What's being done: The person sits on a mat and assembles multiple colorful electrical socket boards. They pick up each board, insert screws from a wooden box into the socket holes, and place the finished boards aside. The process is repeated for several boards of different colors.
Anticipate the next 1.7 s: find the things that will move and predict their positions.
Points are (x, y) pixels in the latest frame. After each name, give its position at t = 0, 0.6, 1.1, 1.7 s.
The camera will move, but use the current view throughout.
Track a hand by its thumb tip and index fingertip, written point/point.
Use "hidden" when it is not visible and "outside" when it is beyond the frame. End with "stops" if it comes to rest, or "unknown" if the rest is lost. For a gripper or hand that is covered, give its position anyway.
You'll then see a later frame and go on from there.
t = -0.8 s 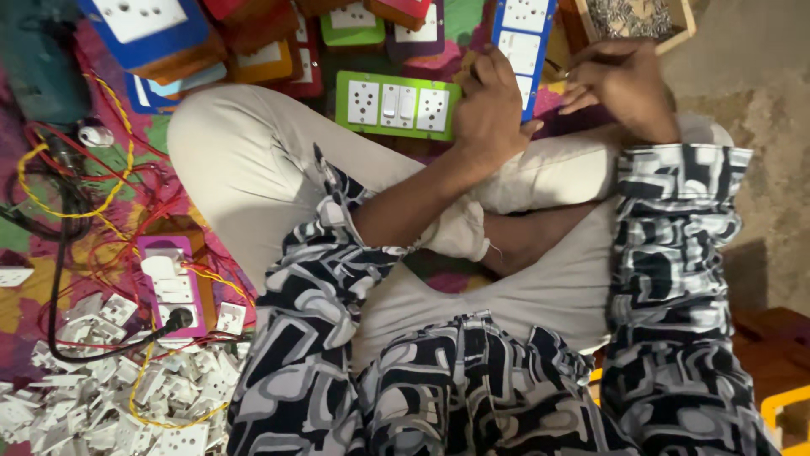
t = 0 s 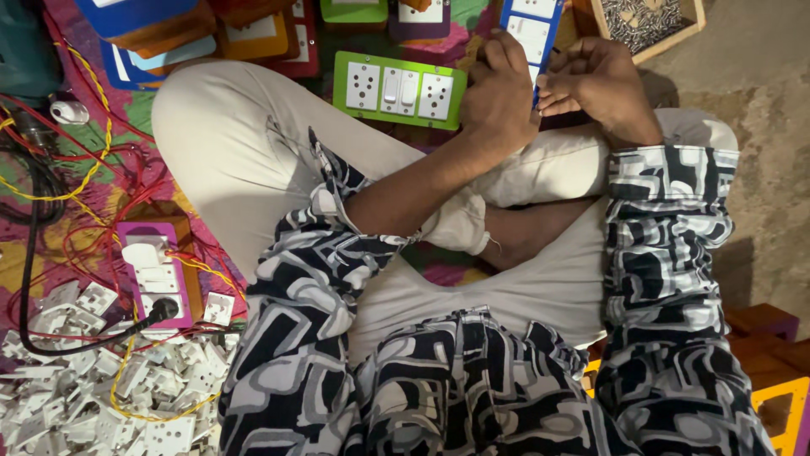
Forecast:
blue socket board: (528, 35) (515, 41) (500, 33) (523, 39)
left hand: (529, 110)/(495, 29) (516, 114)/(492, 47) (495, 99)/(488, 56) (510, 112)/(500, 66)
right hand: (543, 77)/(554, 66) (531, 86)/(536, 78) (569, 41)/(578, 35) (605, 28)/(612, 11)

